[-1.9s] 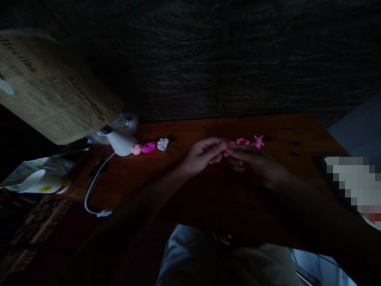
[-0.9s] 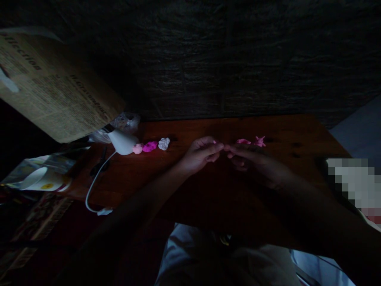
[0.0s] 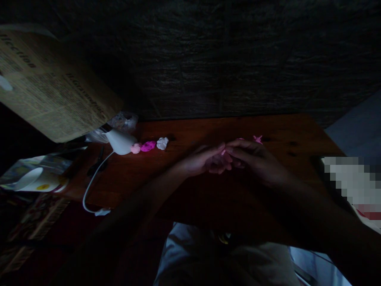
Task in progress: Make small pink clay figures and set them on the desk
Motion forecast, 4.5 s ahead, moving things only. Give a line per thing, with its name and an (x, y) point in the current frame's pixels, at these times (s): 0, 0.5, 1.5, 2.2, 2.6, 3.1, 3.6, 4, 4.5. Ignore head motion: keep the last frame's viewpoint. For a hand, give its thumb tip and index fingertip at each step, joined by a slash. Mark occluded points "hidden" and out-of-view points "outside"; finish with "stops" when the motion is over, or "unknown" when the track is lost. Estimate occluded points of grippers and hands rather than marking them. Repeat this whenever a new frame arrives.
left hand: (227, 143)/(227, 162) (228, 145)/(228, 151) (226, 145)/(223, 143) (227, 146)/(227, 145) (227, 146)/(223, 148) (226, 145)/(228, 145) (228, 146)/(231, 147) (229, 147)/(232, 146) (228, 147)/(226, 148)

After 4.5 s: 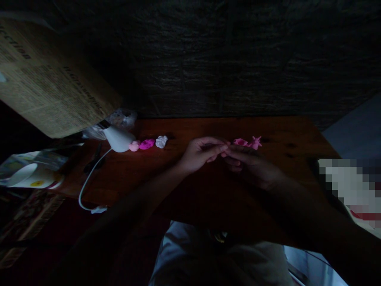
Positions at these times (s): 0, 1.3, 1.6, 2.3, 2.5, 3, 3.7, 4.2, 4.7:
small pink clay piece: (228, 146) (217, 138) (219, 138) (218, 145) (220, 148) (225, 147) (228, 148) (225, 147) (224, 147)
left hand: (228, 147)/(226, 148) (219, 134)/(217, 143) (221, 136)/(223, 138) (221, 134)/(217, 150) (224, 139)/(219, 153) (228, 144)/(226, 154) (231, 149)/(229, 156) (226, 143)/(230, 150) (225, 142)/(226, 151)
right hand: (224, 151)/(224, 154) (225, 144)/(222, 148) (227, 143)/(224, 146) (226, 146)/(221, 145) (223, 151)/(217, 147) (225, 147)/(223, 148) (226, 146)/(222, 148) (225, 146)/(221, 146) (223, 148)/(221, 148)

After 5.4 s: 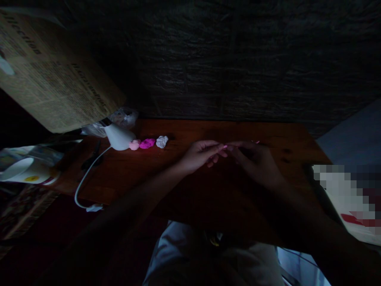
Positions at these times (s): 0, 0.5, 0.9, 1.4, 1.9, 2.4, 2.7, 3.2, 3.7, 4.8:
left hand: (227, 146)/(226, 151) (228, 147)/(226, 154) (226, 146)/(226, 153) (227, 146)/(225, 155) (226, 146)/(225, 154) (224, 141)/(222, 154) (220, 137)/(220, 149) (217, 135)/(217, 147) (221, 139)/(221, 149) (226, 147)/(225, 142)
right hand: (227, 147)/(223, 150) (225, 150)/(223, 152) (226, 149)/(222, 150) (225, 150)/(222, 151) (224, 152)/(220, 150) (222, 152)/(221, 150) (224, 150)/(222, 148) (218, 161)/(222, 159) (219, 160)/(220, 158) (221, 156)/(228, 143)

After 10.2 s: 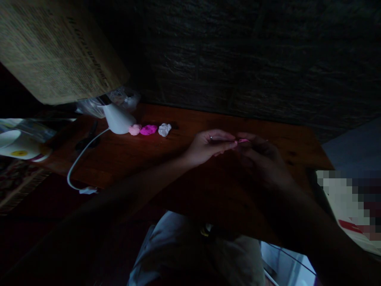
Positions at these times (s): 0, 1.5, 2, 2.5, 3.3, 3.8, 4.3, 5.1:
left hand: (240, 147)/(234, 141) (238, 145)/(234, 142) (236, 143)/(236, 139) (235, 142)/(234, 136) (232, 135)/(235, 135) (234, 141)/(228, 133) (234, 142)/(230, 132) (238, 141)/(236, 141)
right hand: (235, 148)/(237, 137) (232, 150)/(239, 130) (232, 148)/(236, 131) (238, 142)/(238, 133) (240, 141)/(240, 132) (241, 141)/(241, 132) (241, 140)/(242, 132) (234, 147)/(236, 134)

